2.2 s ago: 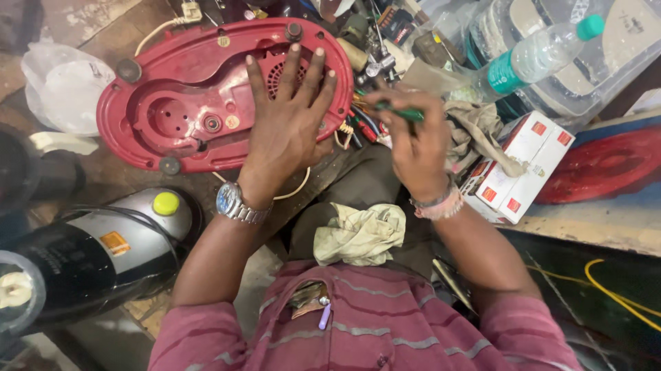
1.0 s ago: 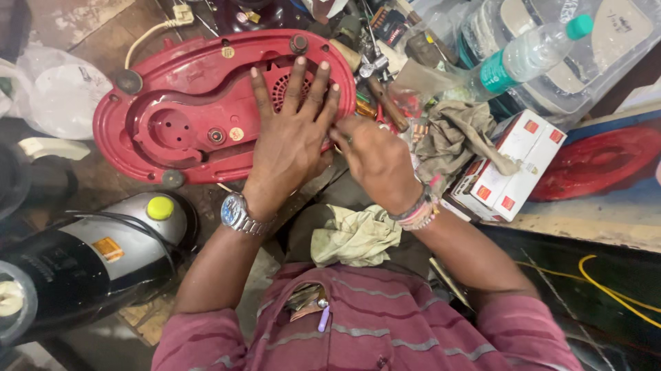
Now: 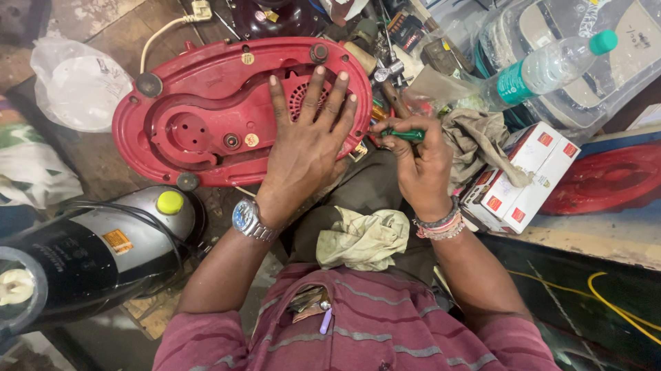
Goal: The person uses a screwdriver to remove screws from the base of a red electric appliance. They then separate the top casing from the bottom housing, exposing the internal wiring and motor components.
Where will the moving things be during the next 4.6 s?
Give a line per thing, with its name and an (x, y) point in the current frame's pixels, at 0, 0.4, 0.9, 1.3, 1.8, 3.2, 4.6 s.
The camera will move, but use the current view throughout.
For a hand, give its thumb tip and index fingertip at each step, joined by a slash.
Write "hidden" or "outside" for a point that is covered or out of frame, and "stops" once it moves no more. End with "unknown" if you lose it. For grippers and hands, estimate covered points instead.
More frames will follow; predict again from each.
small green-handled screwdriver: (397, 133) (385, 142) (376, 159) (465, 98) (410, 86) hidden hidden
long orange-handled screwdriver: (376, 110) (376, 110) (376, 110) (376, 110) (376, 110) (494, 74) (477, 163)
left hand: (345, 158)/(352, 95) (343, 158)/(352, 96) (348, 155)/(351, 95) (344, 157)/(353, 94) (342, 153)/(345, 86) (335, 161)/(343, 84) (341, 162)/(352, 90)
right hand: (392, 132)/(401, 126) (374, 138)/(385, 131) (370, 149)/(374, 142) (473, 89)/(469, 84) (406, 83)/(412, 75) (562, 54)/(564, 39) (480, 162)/(528, 128)

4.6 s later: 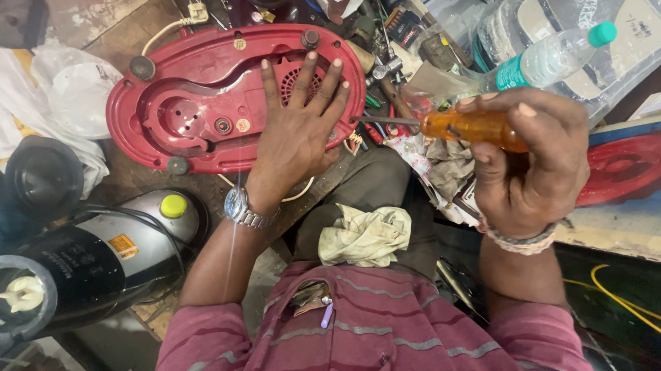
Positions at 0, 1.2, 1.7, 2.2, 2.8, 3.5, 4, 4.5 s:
red oval electric appliance: (236, 100) (221, 73) (215, 69) (213, 69) (212, 69) (214, 67) (213, 69) (208, 67)
long orange-handled screwdriver: (434, 125) (356, 36) (334, 11) outside (312, 0) outside outside (322, 1)
left hand: (338, 156)/(346, 84) (348, 80)/(351, 56) (343, 69)/(340, 63) (341, 66)/(342, 63) (343, 69)/(330, 66) (342, 64)/(336, 62) (343, 65)/(340, 60) (342, 67)/(343, 54)
right hand: (470, 147)/(515, 109) outside outside outside outside outside outside outside

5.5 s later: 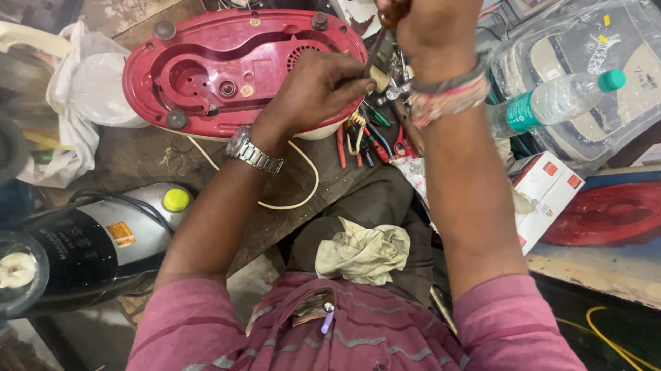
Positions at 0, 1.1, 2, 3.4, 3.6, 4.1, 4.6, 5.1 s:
red oval electric appliance: (244, 74) (246, 76) (251, 77) (317, 145) (332, 184) (339, 198) (337, 195) (344, 204)
long orange-handled screwdriver: (381, 36) (370, 52) (449, 78) (390, 133) (390, 133) (390, 133) (390, 133) (409, 158)
left hand: (370, 89)/(369, 80) (372, 84)/(364, 81) (353, 66)/(357, 55) (289, 99)/(281, 104) (300, 160)/(269, 126) (330, 143)/(322, 102) (333, 141)/(325, 101) (348, 141)/(352, 100)
right hand: outside/(399, 3) outside/(382, 0) (501, 63)/(499, 34) (373, 167)/(368, 144) (366, 191)/(369, 149) (367, 204)/(379, 160) (368, 204)/(379, 161) (380, 124)/(379, 109)

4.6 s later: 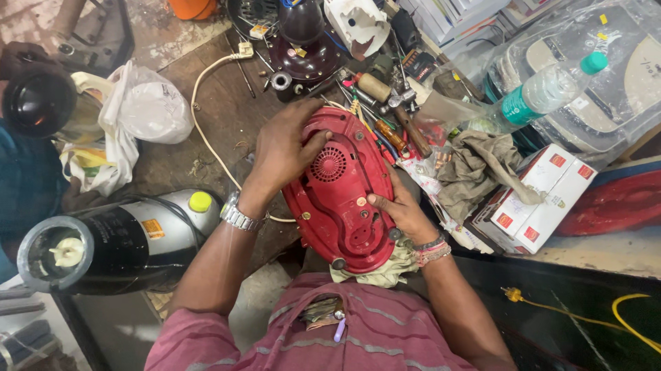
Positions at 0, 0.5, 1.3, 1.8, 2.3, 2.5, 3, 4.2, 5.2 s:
red oval electric appliance: (339, 190) (342, 192) (343, 188) (352, 188) (353, 189) (352, 189) (349, 189) (346, 190) (343, 191)
long orange-handled screwdriver: (380, 126) (397, 145) (432, 183) (444, 158) (428, 145) (410, 131) (391, 122) (424, 131) (443, 140)
left hand: (328, 135)/(319, 101) (341, 135)/(343, 99) (345, 132)/(346, 101) (355, 134)/(358, 105) (356, 135)/(357, 107) (353, 135)/(355, 109) (350, 133)/(353, 108) (352, 134)/(355, 106) (347, 137)/(347, 106)
right hand: (371, 200)/(381, 162) (383, 133)/(381, 119) (444, 205)/(453, 180) (456, 180)/(464, 158) (438, 163)/(454, 154) (427, 150)/(442, 145) (433, 148)/(440, 138) (434, 149)/(426, 124) (446, 149)/(542, 150)

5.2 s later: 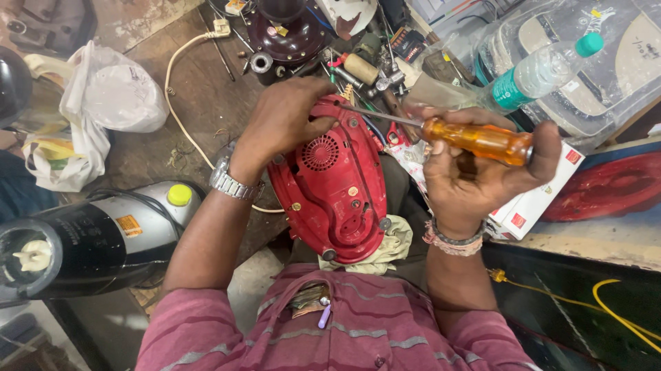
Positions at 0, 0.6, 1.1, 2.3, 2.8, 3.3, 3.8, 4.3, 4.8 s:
long orange-handled screwdriver: (434, 128) (406, 120) (396, 113) (375, 104) (384, 111) (393, 119) (374, 111) (365, 108) (367, 126)
right hand: (436, 136)/(539, 138) (404, 128)/(474, 121) (407, 147)/(426, 132) (457, 92)/(421, 94) (453, 125)/(422, 137) (475, 117)/(450, 107) (433, 120)/(408, 113) (455, 146)/(416, 150) (430, 154)/(407, 128)

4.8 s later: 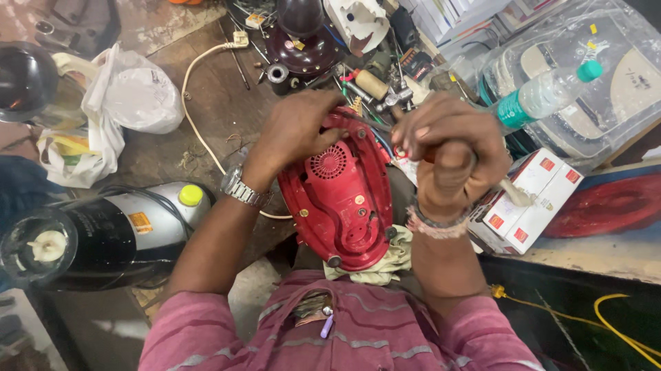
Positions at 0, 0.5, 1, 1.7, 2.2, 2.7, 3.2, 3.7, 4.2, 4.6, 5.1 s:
red oval electric appliance: (336, 190) (337, 187) (355, 214) (382, 233) (368, 200) (354, 188) stops
small green-handled screwdriver: (343, 89) (343, 89) (343, 89) (343, 89) (343, 89) (343, 89) (343, 89) (387, 105) (431, 122) (410, 124) (397, 115)
long orange-handled screwdriver: (393, 131) (509, 154) (519, 188) (585, 236) (531, 215) (419, 133) (416, 134) (411, 134) (405, 135) hidden hidden
left hand: (341, 132)/(340, 99) (341, 134)/(340, 97) (359, 170)/(357, 129) (398, 217)/(397, 164) (377, 148)/(378, 108) (359, 136)/(357, 104) (358, 135)/(356, 100) (356, 134)/(354, 103) (365, 134)/(362, 103) stops
right hand: (451, 158)/(429, 136) (566, 186)/(611, 178) (568, 223)/(603, 219) (625, 278)/(627, 257) (561, 243)/(616, 263) (421, 146)/(438, 141) (379, 117)/(383, 112) (368, 88)/(369, 80) (411, 132)/(415, 115) (395, 136)/(397, 120) (396, 132)/(392, 118)

